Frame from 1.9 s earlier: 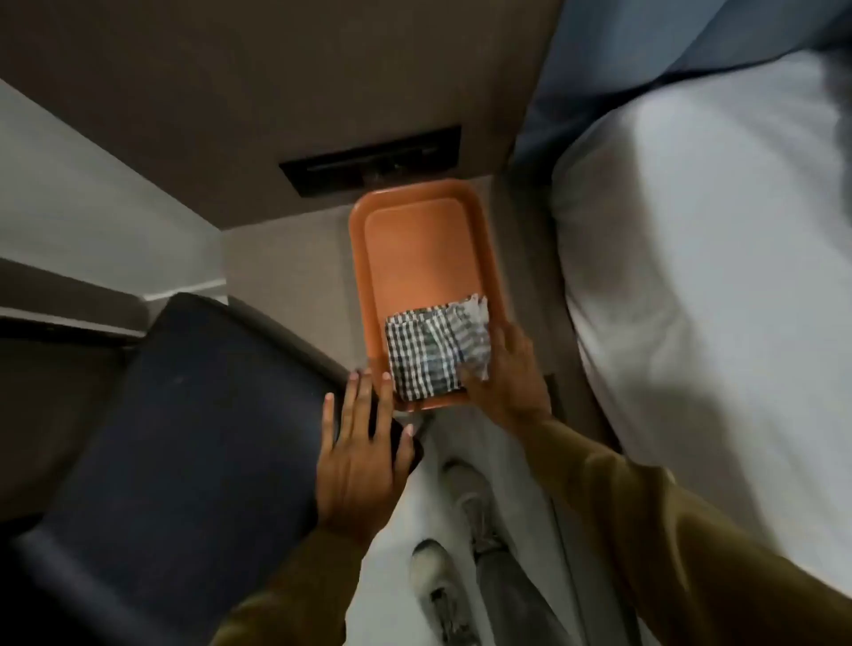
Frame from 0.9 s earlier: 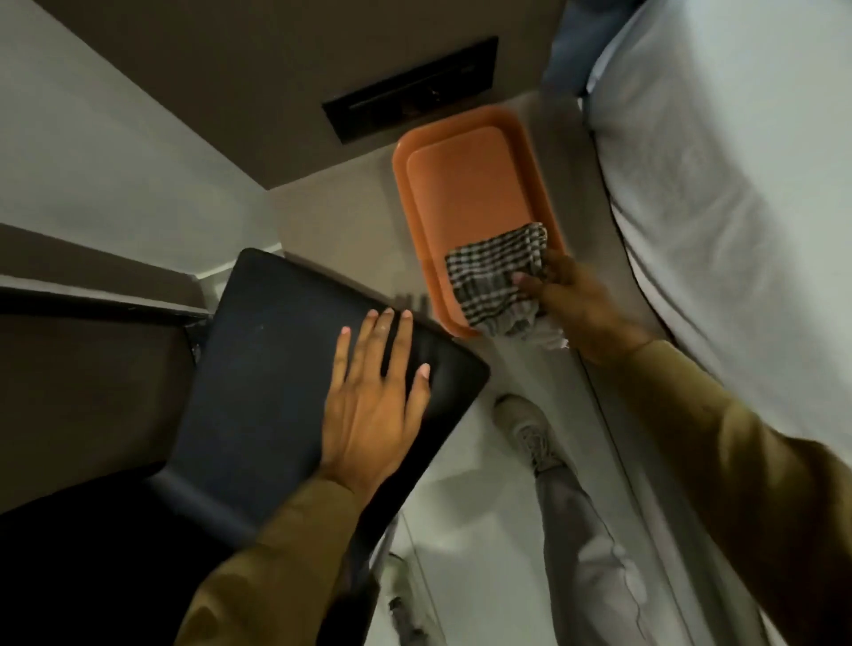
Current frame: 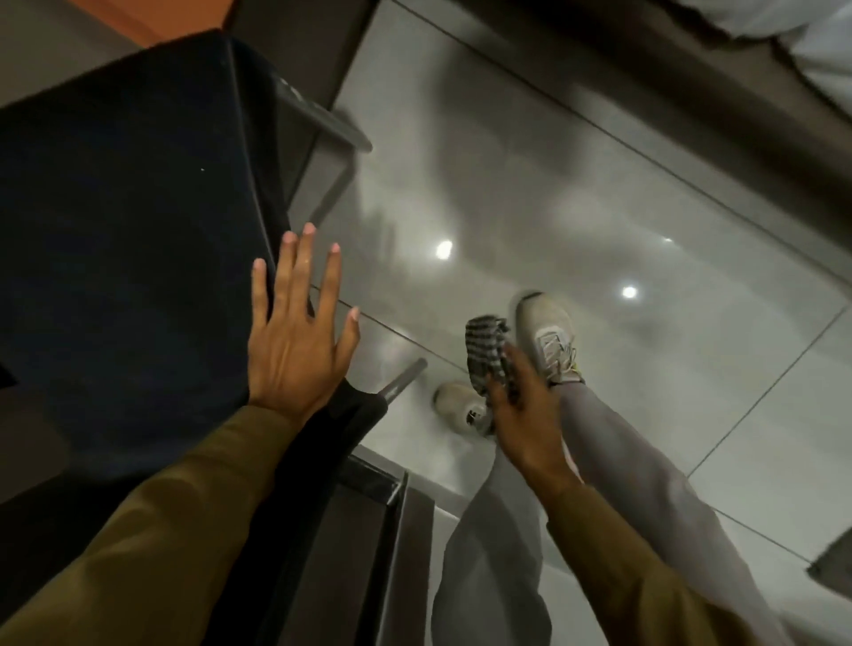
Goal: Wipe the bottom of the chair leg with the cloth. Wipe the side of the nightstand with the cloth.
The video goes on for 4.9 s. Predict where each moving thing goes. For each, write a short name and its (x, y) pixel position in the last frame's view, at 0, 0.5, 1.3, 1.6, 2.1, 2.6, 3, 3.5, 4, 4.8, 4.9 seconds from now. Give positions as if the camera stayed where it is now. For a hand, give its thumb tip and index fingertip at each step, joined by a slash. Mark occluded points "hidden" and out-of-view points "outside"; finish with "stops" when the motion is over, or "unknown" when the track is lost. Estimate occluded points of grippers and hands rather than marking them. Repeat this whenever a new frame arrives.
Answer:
black and white checkered cloth: (487, 353) (368, 377) (389, 361) (383, 391) (376, 382) (385, 373) (393, 355) (385, 359) (383, 392) (241, 23) (286, 64)
left hand: (351, 303)/(325, 237) (351, 292)/(329, 237) (356, 295)/(328, 236) (356, 295)/(327, 238) (358, 297)/(327, 238) (356, 296)/(324, 235) (354, 295)/(317, 235) (353, 297)/(316, 239) (351, 297)/(323, 239) outside outside
right hand: (495, 376)/(495, 342) (387, 374)/(371, 357) (404, 353)/(399, 348) (390, 398)/(380, 377) (389, 379)/(375, 366) (397, 361)/(380, 359) (406, 355)/(405, 347) (403, 360)/(397, 350) (395, 383)/(377, 381) (265, 46)/(274, 8) (295, 62)/(314, 62)

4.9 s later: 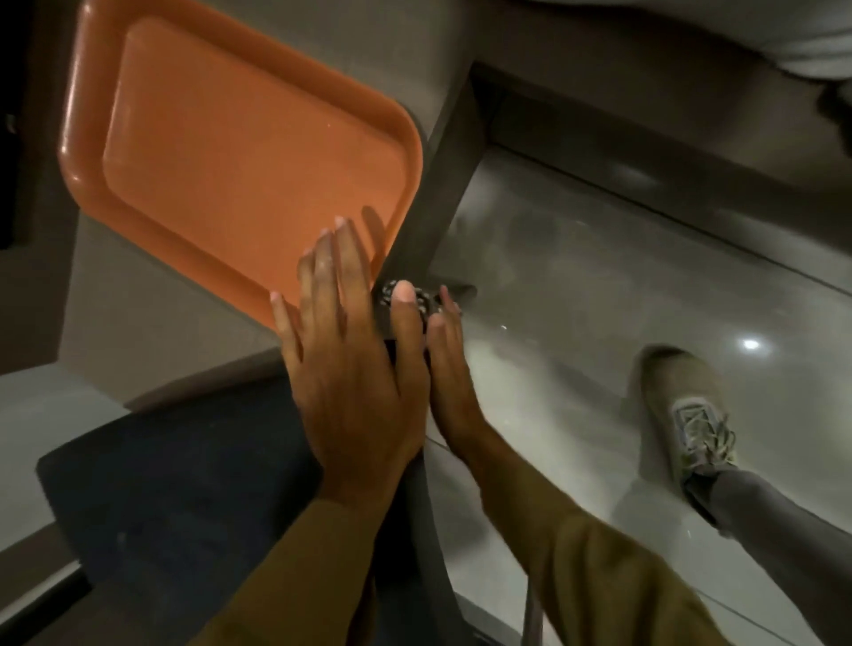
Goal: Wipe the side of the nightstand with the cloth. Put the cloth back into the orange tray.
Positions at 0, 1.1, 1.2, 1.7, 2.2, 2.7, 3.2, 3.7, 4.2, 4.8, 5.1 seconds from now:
black and white checkered cloth: (418, 300) (422, 318) (428, 308) (421, 307) (399, 298) (430, 313) (464, 286) (470, 297) (458, 289) (495, 311) (344, 72)
left hand: (394, 292)/(336, 233) (391, 292)/(349, 240) (394, 293)/(351, 237) (396, 293)/(357, 241) (400, 291)/(360, 240) (397, 298)/(361, 241) (394, 291)/(356, 238) (395, 290)/(360, 242) (395, 293)/(362, 245) (370, 286)/(339, 234) (267, 246)/(226, 196)
right hand: (433, 310)/(444, 283) (440, 311)/(431, 288) (449, 294)/(449, 281) (442, 324)/(432, 295) (424, 333)/(421, 288) (433, 335)/(403, 327) (444, 279)/(430, 284) (457, 287)/(450, 293) (456, 293)/(435, 295) (502, 311)/(477, 259) (292, 119)/(333, 16)

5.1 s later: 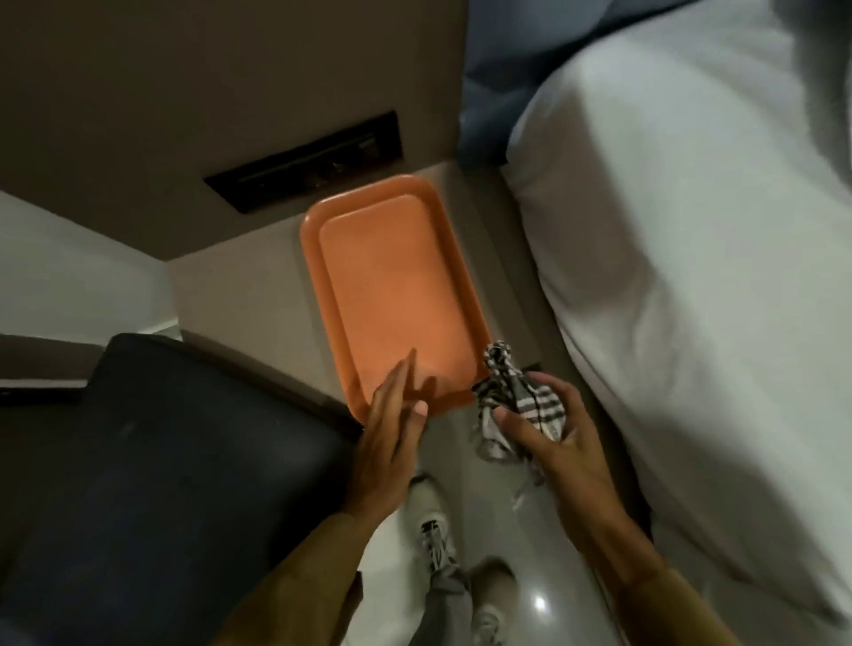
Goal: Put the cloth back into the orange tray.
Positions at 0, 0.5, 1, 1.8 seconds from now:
black and white checkered cloth: (516, 408) (421, 324) (403, 353) (410, 355)
left hand: (423, 399)/(418, 356) (376, 336)/(373, 319) (379, 355)/(379, 346) (406, 402)/(379, 344)
right hand: (497, 417)/(522, 374) (460, 314)/(443, 291) (411, 333)/(426, 281) (448, 384)/(443, 339)

